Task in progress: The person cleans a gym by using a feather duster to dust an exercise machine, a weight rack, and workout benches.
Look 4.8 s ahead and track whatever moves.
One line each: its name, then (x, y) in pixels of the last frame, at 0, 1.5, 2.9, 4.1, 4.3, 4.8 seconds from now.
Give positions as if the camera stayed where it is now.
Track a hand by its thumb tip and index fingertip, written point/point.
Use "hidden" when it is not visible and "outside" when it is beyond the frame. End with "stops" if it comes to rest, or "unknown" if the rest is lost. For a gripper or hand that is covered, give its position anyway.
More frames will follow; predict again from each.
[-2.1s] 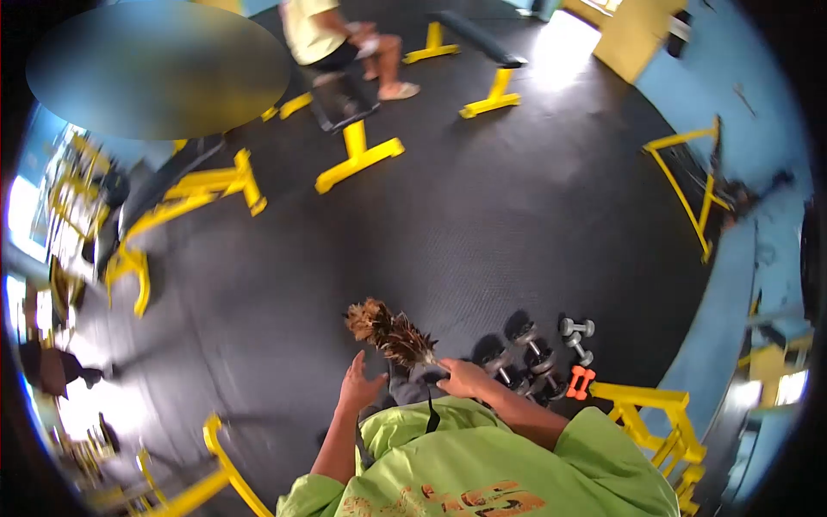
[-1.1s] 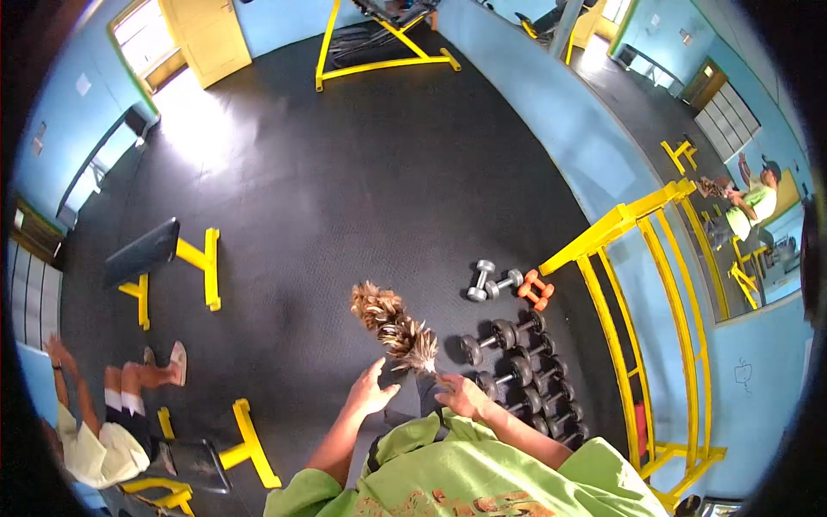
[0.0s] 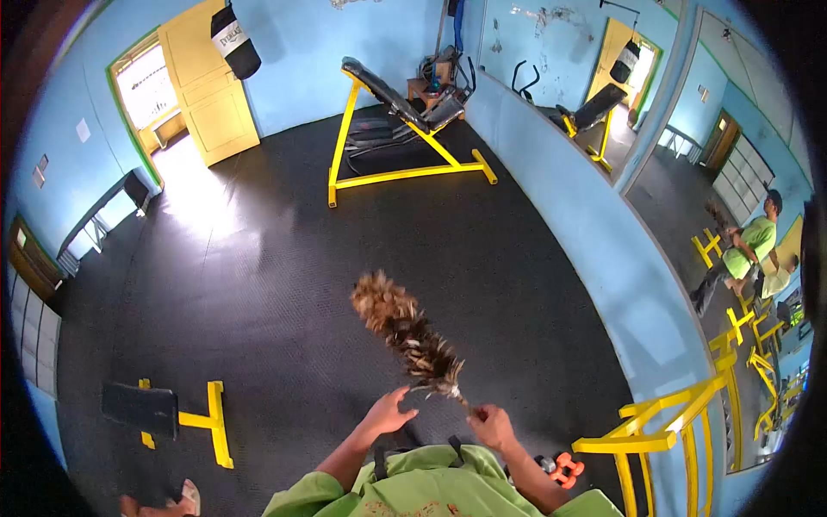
brown feather duster: (416, 344) (334, 89) (351, 109) (323, 131) (330, 141) (301, 157)
left hand: (417, 414)/(406, 390) (309, 125)/(305, 122) (329, 96)/(335, 93) (305, 128)/(306, 135) (304, 138)/(305, 146) (291, 153)/(290, 160)
right hand: (468, 424)/(475, 418) (347, 107)/(348, 109) (322, 126)/(322, 128) (306, 142)/(305, 141) (309, 153)/(307, 152) (294, 160)/(290, 159)

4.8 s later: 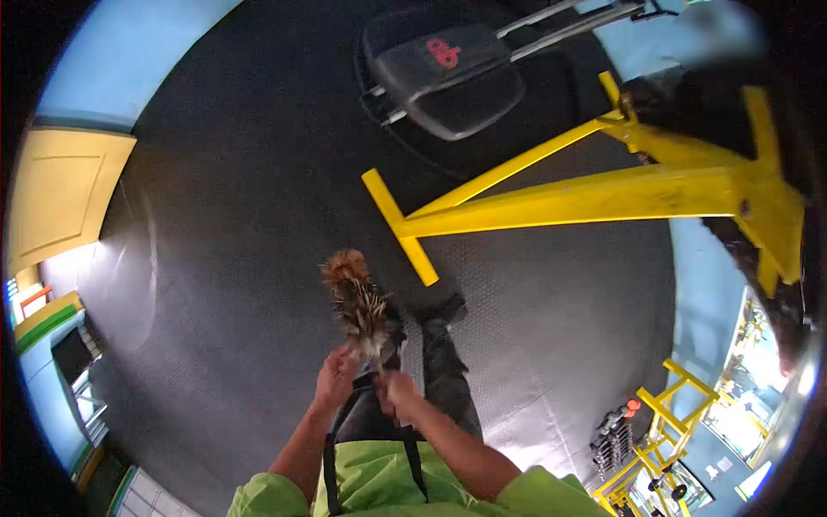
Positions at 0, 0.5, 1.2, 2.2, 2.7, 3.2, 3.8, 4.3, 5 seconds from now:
brown feather duster: (362, 310) (560, 230) (402, 213) (440, 284) (609, 368) (660, 249) (658, 193) (648, 155) (646, 126)
left hand: (357, 359)/(351, 349) (347, 338)/(335, 314) (306, 289)/(302, 281) (374, 318)/(357, 290) (558, 388)/(552, 350) (653, 294)/(630, 265) (701, 227)/(692, 198) (702, 125)/(701, 117) (693, 100)/(685, 87)
right hand: (383, 369)/(379, 384) (448, 376)/(434, 377) (351, 272)/(346, 274) (410, 333)/(408, 341) (561, 438)/(553, 432) (640, 309)/(633, 309) (654, 248)/(647, 245) (660, 205)/(655, 206) (670, 168)/(665, 171)

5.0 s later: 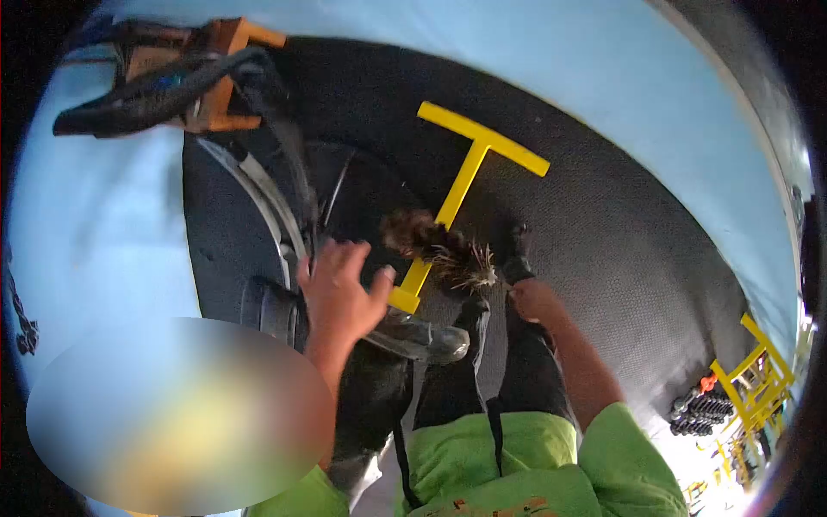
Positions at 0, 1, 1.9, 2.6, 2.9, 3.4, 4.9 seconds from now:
brown feather duster: (448, 253) (462, 169) (449, 122) (471, 151) (529, 187) (582, 210) outside
left hand: (393, 279)/(371, 253) (363, 263)/(351, 257) (360, 256)/(338, 236) (357, 257)/(340, 246) (358, 254)/(340, 248) (357, 257)/(344, 255) outside
right hand: (516, 299)/(519, 293) (508, 195)/(515, 195) (487, 185)/(486, 189) (514, 194)/(517, 190) (578, 230)/(583, 226) (637, 259)/(645, 256) outside

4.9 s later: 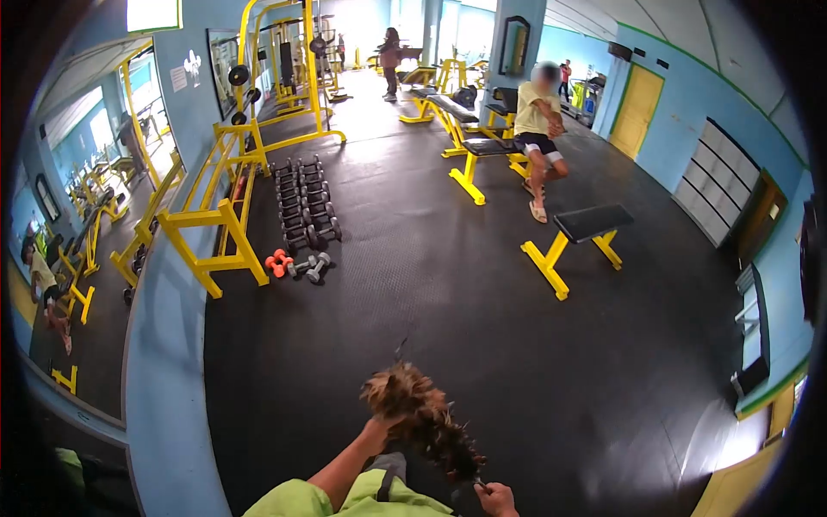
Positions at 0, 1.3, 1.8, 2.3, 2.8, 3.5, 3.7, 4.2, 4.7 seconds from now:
brown feather duster: (433, 429) (636, 362) (682, 355) (721, 361) (726, 368) (756, 368) (765, 359) (764, 365) (751, 381)
left hand: (402, 421)/(403, 409) (627, 329)/(619, 322) (687, 321)/(681, 321) (706, 319)/(701, 319) (726, 318)/(722, 317) (752, 325)/(750, 324) (753, 327)/(751, 326) (766, 336)/(765, 336) (759, 361)/(764, 363)
right hand: (477, 488)/(483, 491) (643, 397)/(643, 397) (677, 392)/(676, 395) (716, 369)/(713, 374) (726, 372)/(723, 379) (751, 370)/(751, 369) (759, 360)/(759, 359) (761, 361)/(760, 359) (752, 368)/(750, 372)

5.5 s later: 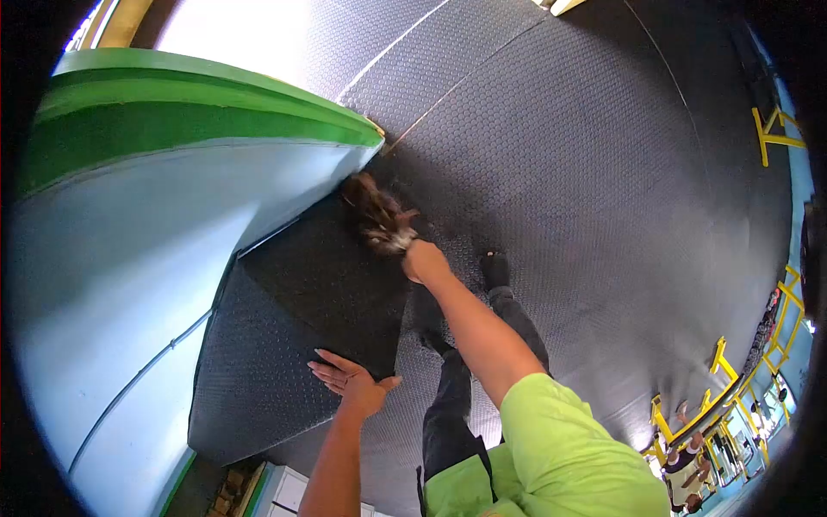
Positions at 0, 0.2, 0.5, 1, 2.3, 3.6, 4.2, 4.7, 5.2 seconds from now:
brown feather duster: (381, 221) (413, 256) (370, 280) (417, 342) (317, 435) (260, 460) (255, 458) (242, 464) (209, 451)
left hand: (395, 381)/(319, 355) (396, 380)/(319, 355) (398, 380)/(320, 353) (398, 367)/(317, 353) (320, 471)/(325, 448) (262, 482)/(253, 460) (265, 478)/(256, 460) (269, 491)/(265, 481) unknown
right hand: (417, 267)/(416, 261) (433, 298)/(429, 289) (428, 372)/(425, 346) (437, 416)/(438, 395) (398, 479)/(389, 465) (300, 483)/(299, 469) (298, 481)/(291, 471) (261, 474)/(258, 468) (252, 474)/(249, 467)

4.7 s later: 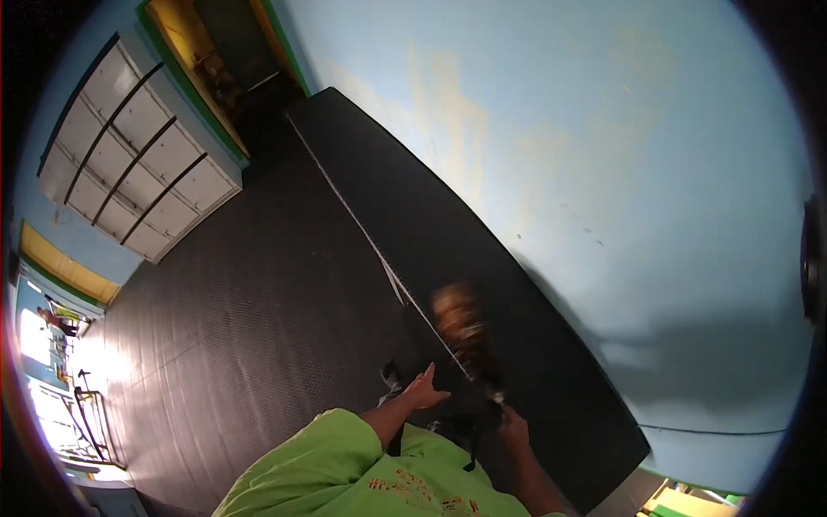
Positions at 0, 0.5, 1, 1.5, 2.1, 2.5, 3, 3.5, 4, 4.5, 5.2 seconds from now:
brown feather duster: (472, 346) (507, 308) (411, 299) (450, 250) (395, 224) (410, 192) (362, 172) (324, 185) (364, 141) (326, 141) (324, 123)
right hand: (507, 415)/(508, 407) (484, 381)/(487, 374) (450, 359)/(453, 354) (445, 320)/(449, 318) (425, 272)/(426, 273) (400, 244)/(403, 247) (356, 214)/(359, 216) (345, 206)/(350, 209) (350, 178)/(352, 180) (340, 157)/(343, 158) (316, 143)/(320, 146)

